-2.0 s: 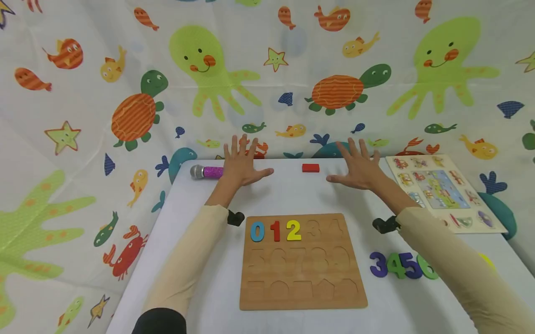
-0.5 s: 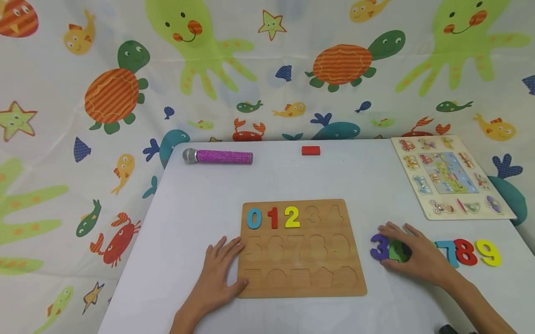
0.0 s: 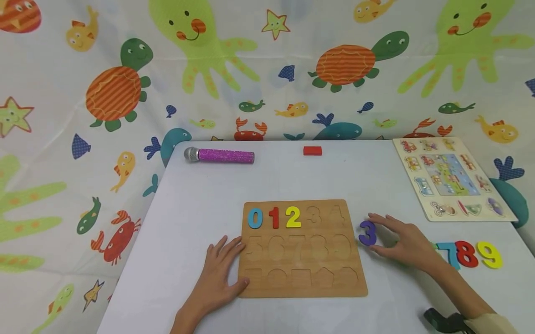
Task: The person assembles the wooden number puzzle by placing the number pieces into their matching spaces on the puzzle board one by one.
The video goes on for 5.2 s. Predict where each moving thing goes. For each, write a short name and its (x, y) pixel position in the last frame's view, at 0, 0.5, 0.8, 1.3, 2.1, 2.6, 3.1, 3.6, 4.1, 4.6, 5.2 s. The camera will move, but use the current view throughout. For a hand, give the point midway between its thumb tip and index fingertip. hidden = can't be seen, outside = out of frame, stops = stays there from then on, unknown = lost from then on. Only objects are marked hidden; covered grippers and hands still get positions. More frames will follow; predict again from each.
purple number 3 piece: (368, 233) (326, 216) (318, 214) (314, 215) stops
green number 4 piece: (399, 254) (399, 254) (399, 254) (399, 254) (399, 254) (399, 254) (399, 254) (398, 253) (391, 240) (352, 216) (337, 214)
right hand: (364, 235) (323, 218) (314, 216) (310, 217) (310, 216) (363, 224) (398, 254) (397, 253) (389, 240) (352, 218) (337, 216)

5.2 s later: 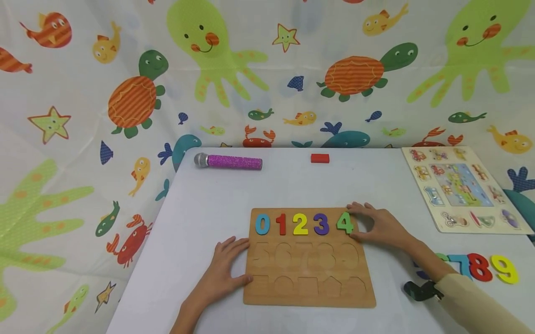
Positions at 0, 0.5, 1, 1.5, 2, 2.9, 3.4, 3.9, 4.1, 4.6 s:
purple number 5 piece: (422, 272) (422, 272) (422, 272) (422, 272) (424, 263) (404, 248) (349, 232) (291, 239) (278, 244) (264, 251)
right hand: (344, 225) (342, 224) (358, 224) (416, 253) (421, 263) (405, 250) (351, 234) (291, 240) (278, 245) (263, 252)

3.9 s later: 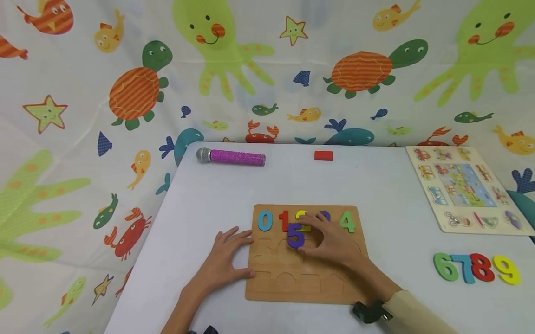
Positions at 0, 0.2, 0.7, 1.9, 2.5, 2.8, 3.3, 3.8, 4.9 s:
purple number 5 piece: (296, 236) (283, 241) (268, 247) (264, 251) stops
green number 6 piece: (446, 266) (446, 266) (446, 266) (446, 266) (446, 266) (446, 266) (448, 266) (441, 261) (398, 241)
right hand: (295, 237) (281, 242) (265, 249) (264, 248) (360, 242) (426, 252) (443, 268) (437, 261) (395, 242)

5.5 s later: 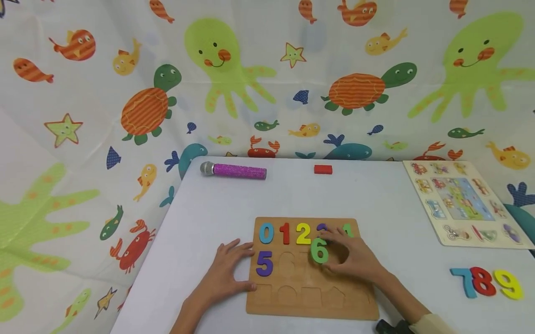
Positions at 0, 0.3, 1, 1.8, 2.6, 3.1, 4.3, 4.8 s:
green number 6 piece: (319, 250) (294, 262) (287, 263) stops
blue number 7 piece: (466, 281) (466, 281) (466, 281) (466, 281) (466, 281) (466, 281) (466, 278) (454, 262)
right hand: (317, 253) (292, 263) (284, 265) (286, 261) (441, 251) (472, 267) (464, 286) (455, 268)

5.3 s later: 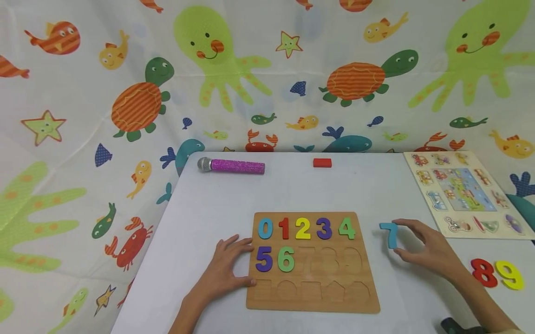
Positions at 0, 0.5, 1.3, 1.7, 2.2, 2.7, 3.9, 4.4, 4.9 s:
blue number 7 piece: (391, 234) (320, 242) (308, 257) stops
red number 8 piece: (484, 273) (484, 273) (484, 273) (484, 273) (484, 273) (484, 273) (484, 271) (473, 255) (385, 241)
right hand: (390, 238) (319, 244) (306, 260) (306, 262) (307, 262) (332, 252) (481, 273) (470, 258) (384, 244)

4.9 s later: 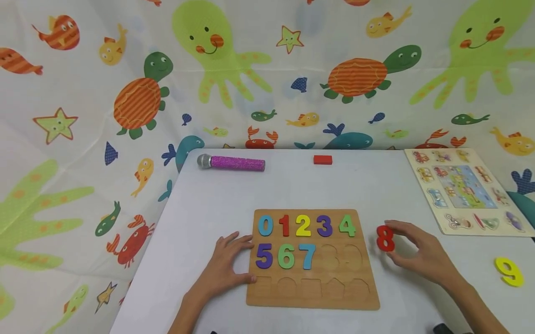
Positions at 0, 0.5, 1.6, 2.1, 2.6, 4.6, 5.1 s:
red number 8 piece: (385, 238) (345, 249) (331, 255) stops
right hand: (384, 241) (342, 253) (328, 258) stops

